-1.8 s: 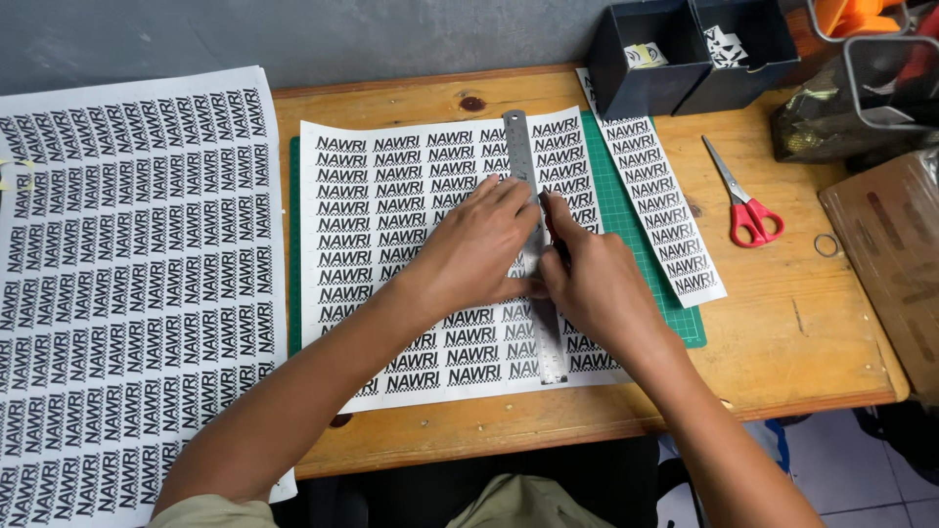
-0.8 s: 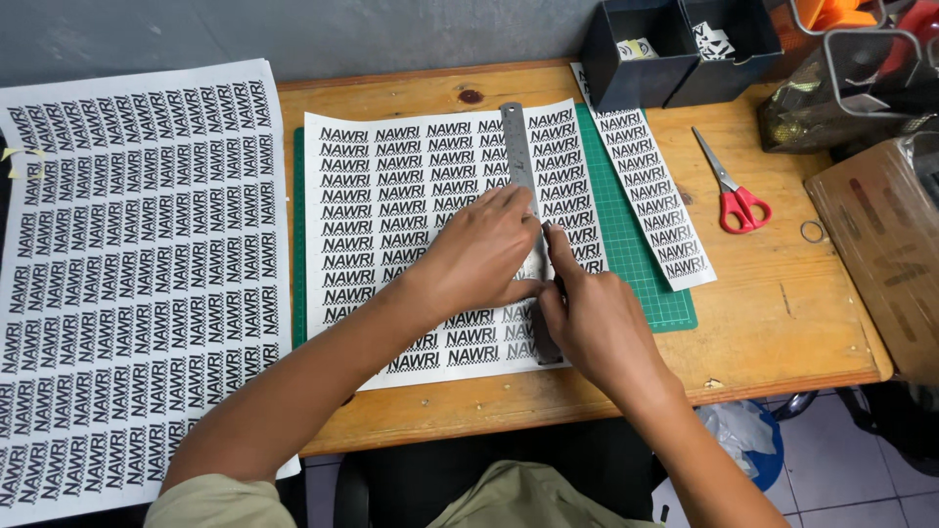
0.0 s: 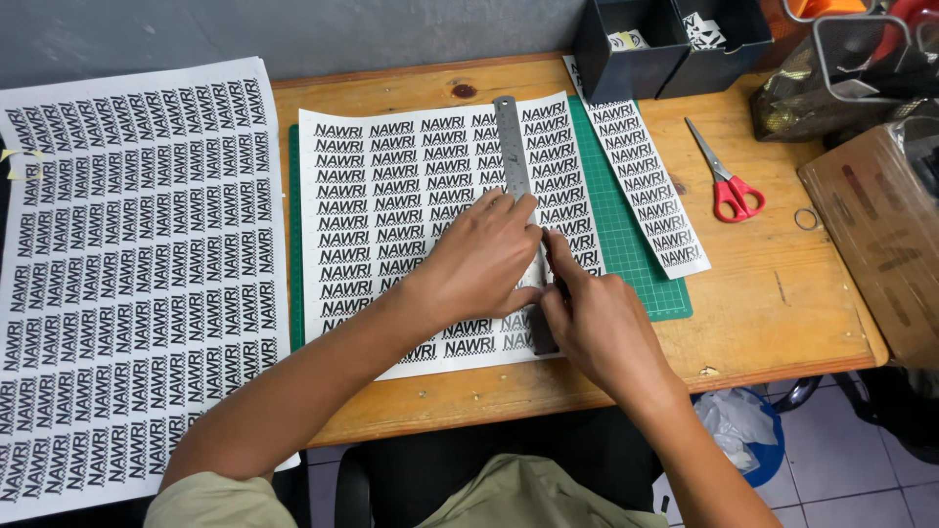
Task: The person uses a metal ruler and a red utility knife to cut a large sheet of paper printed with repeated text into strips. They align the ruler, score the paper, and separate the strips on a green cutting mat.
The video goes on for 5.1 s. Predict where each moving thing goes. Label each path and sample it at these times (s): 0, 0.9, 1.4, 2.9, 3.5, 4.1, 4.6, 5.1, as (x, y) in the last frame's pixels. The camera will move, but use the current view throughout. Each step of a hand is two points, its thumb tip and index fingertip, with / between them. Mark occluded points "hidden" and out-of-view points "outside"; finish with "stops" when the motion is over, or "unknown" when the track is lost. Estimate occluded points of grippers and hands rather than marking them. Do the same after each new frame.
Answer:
red utility knife: (558, 274) (566, 313) (571, 339) (574, 389) (571, 400) (630, 265) (574, 124) (582, 134)
left hand: (540, 295)/(521, 243) (539, 313)/(525, 262) (545, 321)/(539, 298) (526, 306)/(533, 320) (536, 312)/(539, 322) (536, 260)/(542, 212) (547, 242)/(517, 159) (544, 239)/(518, 151)
right hand: (555, 301)/(553, 244) (560, 341)/(558, 280) (565, 354)/(564, 281) (570, 419)/(571, 340) (567, 444)/(573, 365) (610, 237)/(622, 194) (555, 169)/(584, 175) (557, 163)/(586, 182)

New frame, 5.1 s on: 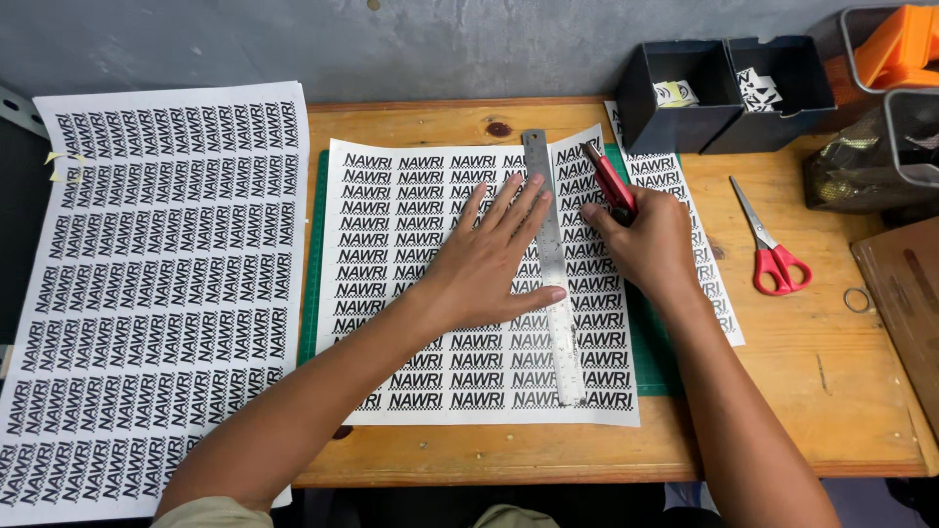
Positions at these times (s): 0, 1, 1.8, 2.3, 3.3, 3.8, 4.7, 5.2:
metal ruler: (552, 264) (546, 264) (541, 260) (515, 239) (526, 239) stops
red utility knife: (613, 183) (615, 171) (615, 198) (610, 200) (612, 212) (610, 212) (614, 230) (613, 232)
NAWRI printed paper sheet: (475, 277) (478, 277) (479, 275) (467, 244) (467, 241) stops
left hand: (564, 295)/(544, 198) (556, 298)/(542, 196) (554, 298)/(533, 195) (545, 299)/(510, 179) (553, 308)/(524, 185) (554, 306)/(525, 185) unknown
right hand: (585, 210)/(614, 232) (587, 194)/(616, 219) (589, 239)/(606, 242) (587, 240)/(608, 234) (592, 255)/(611, 252) (582, 275)/(607, 272) (596, 272)/(609, 269) (593, 268)/(607, 272)

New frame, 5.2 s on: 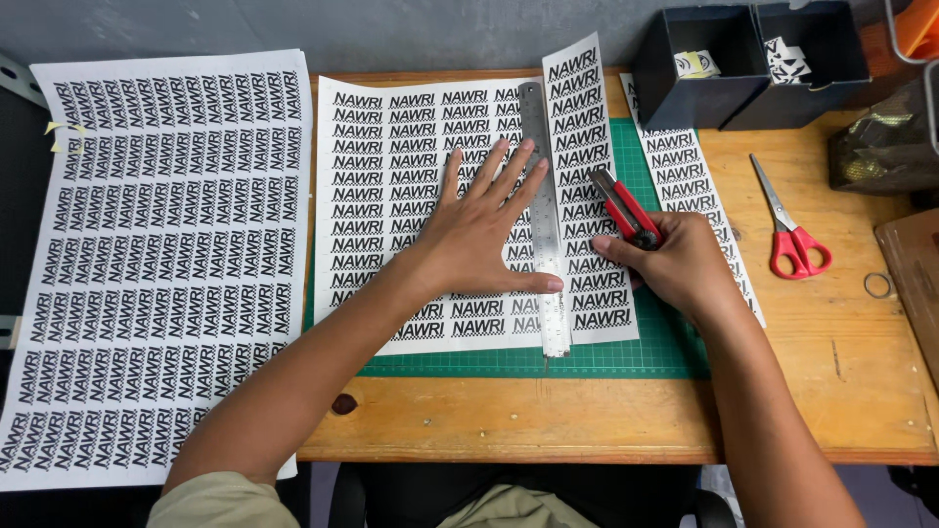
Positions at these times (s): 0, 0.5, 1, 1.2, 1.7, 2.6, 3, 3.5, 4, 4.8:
red utility knife: (627, 210) (626, 209) (626, 207) (623, 209) (625, 201) (614, 204) (614, 203) (588, 275) (575, 280) (576, 300)
right hand: (604, 247)/(618, 252) (603, 247)/(621, 252) (604, 248)/(618, 239) (604, 245)/(629, 238) (596, 239)/(615, 215) (600, 234)/(616, 211) (604, 235)/(622, 186) (582, 305)/(590, 245) (584, 323)/(579, 251) (589, 356)/(586, 274)

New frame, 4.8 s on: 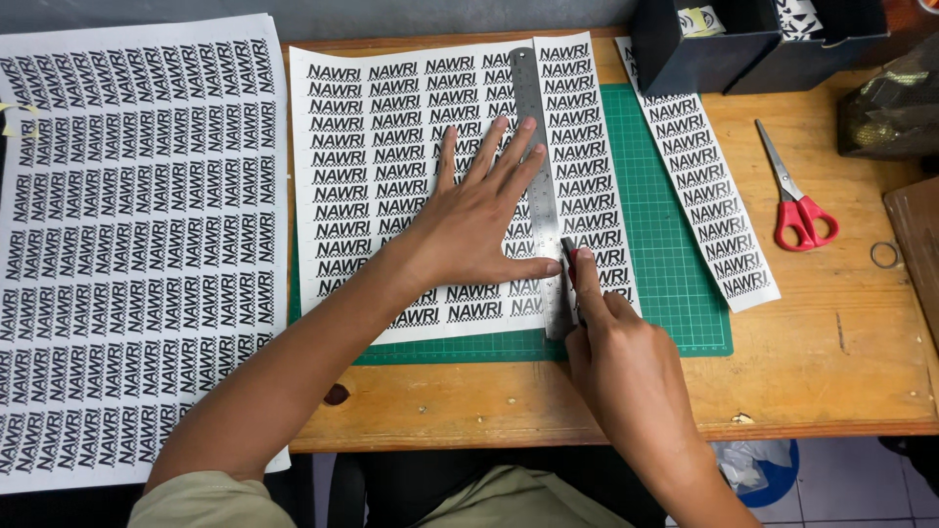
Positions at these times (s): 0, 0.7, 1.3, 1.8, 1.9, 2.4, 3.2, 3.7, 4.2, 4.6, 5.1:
red utility knife: (574, 279) (586, 340) (673, 175) (622, 169) (627, 166) (625, 188) (630, 169) (627, 172) (624, 174) (634, 168) (627, 189)
NAWRI printed paper strip: hidden hidden hidden (589, 166) (593, 172) (586, 165) (591, 138) (590, 136) (587, 140) (597, 134) (588, 167)
left hand: (559, 269)/(544, 144) (562, 271)/(543, 142) (556, 270)/(541, 143) (558, 270)/(540, 143) (557, 271)/(539, 144) (556, 273)/(540, 145) (578, 262)/(547, 250) (557, 254)/(550, 267) (550, 229)/(548, 257) (559, 270)/(550, 276) (548, 220)/(531, 244)
right hand: (588, 335)/(584, 251) (602, 408)/(596, 327) (589, 213)/(639, 176) (592, 202)/(641, 224) (593, 202)/(631, 223) (603, 227)/(643, 243) (604, 204)/(629, 224) (599, 204)/(620, 224) (596, 203)/(619, 222) (601, 197)/(622, 216) (625, 218)/(632, 171)

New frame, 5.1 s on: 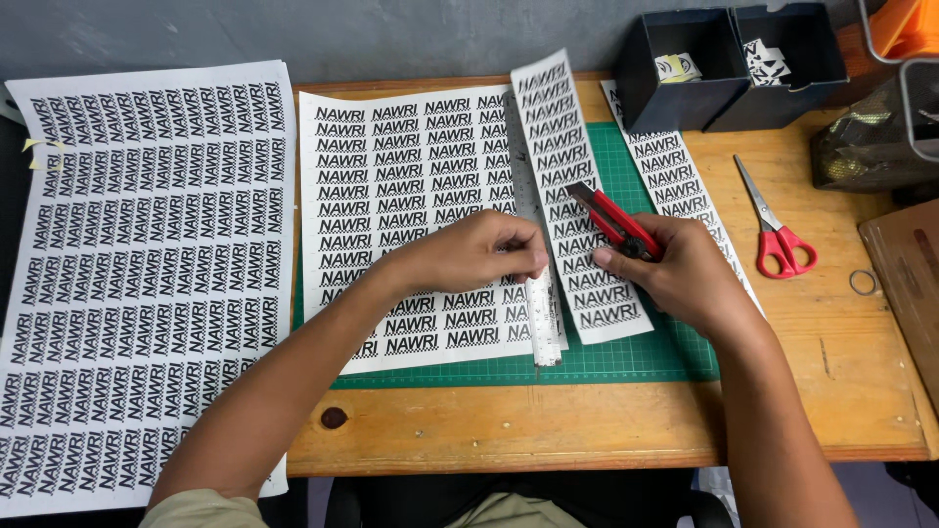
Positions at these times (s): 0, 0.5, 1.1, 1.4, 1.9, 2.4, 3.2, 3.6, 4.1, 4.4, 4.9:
metal ruler: (530, 226) (530, 226) (530, 226) (530, 226) (530, 226) (530, 226) (536, 226) (563, 236) (540, 233) (540, 233) (550, 258)
red utility knife: (615, 223) (661, 220) (592, 210) (598, 201) (603, 191) (619, 187) (615, 197) (613, 214) (621, 197) (610, 198) (630, 191)
NAWRI printed paper sheet: (423, 226) (423, 226) (423, 226) (423, 226) (423, 226) (423, 226) (432, 226) (463, 239) (466, 236) (466, 236) (478, 255)
NAWRI printed paper strip: (578, 202) (611, 219) (613, 228) (617, 226) (620, 220) (630, 217) (669, 194) (674, 187) stops
NAWRI printed paper strip: (682, 201) (682, 201) (682, 201) (682, 201) (682, 201) (682, 201) (702, 206) stops
left hand: (540, 252)/(525, 274) (577, 295)/(592, 237) (581, 295)/(592, 235) (580, 294)/(592, 231) (579, 298)/(597, 230) (575, 296)/(595, 228) (525, 269)/(508, 173) (569, 276)/(565, 198) (559, 290)/(530, 204) (557, 291)/(529, 204) (565, 314)/(537, 230)
right hand: (613, 250)/(619, 207) (641, 259)/(655, 243) (597, 237)/(607, 221) (596, 232)/(609, 213) (601, 228)/(610, 179) (624, 240)/(629, 209) (631, 226)/(633, 202) (600, 231)/(603, 219) (590, 227)/(611, 218) (581, 231)/(605, 223) (589, 230)/(623, 221)

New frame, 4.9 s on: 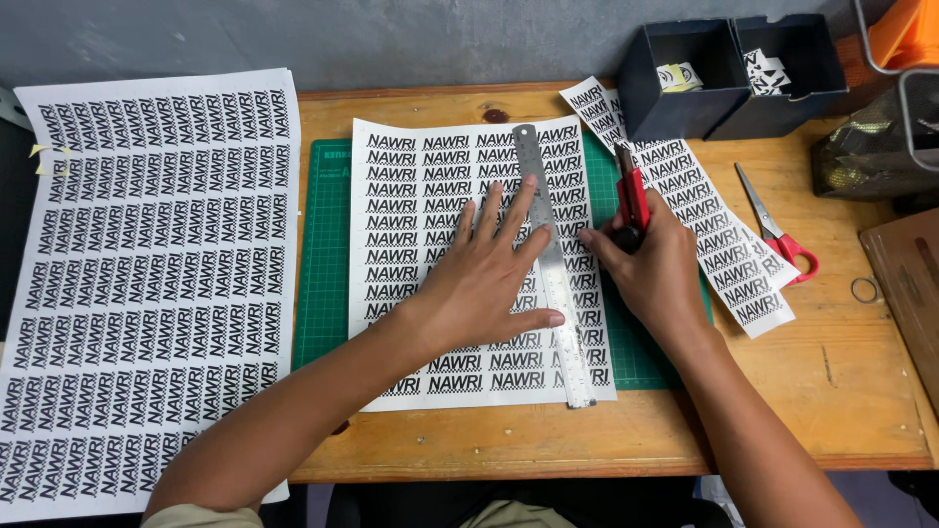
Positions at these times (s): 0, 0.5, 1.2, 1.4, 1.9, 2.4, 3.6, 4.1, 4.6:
metal ruler: (550, 263) (536, 265) (532, 264) (533, 262) (533, 262) (524, 268) (544, 267) stops
red utility knife: (631, 197) (636, 197) (632, 228) (633, 226) (636, 214) (625, 206) (627, 216) (587, 223) (585, 206)
NAWRI printed paper sheet: (478, 260) (482, 262) (476, 261) (477, 260) (478, 260) (481, 263) (497, 273) stops
left hand: (565, 319)/(538, 234) (544, 325)/(525, 198) (544, 325)/(526, 197) (545, 324)/(525, 196) (544, 323)/(525, 198) (533, 332)/(512, 202) (555, 326)/(537, 201) stops
right hand: (590, 236)/(623, 227) (593, 233)/(625, 221) (607, 291)/(635, 266) (607, 285)/(634, 261) (604, 263)/(631, 251) (601, 251)/(618, 242) (577, 241)/(601, 240) (569, 239)/(594, 216) (564, 214)/(587, 198)

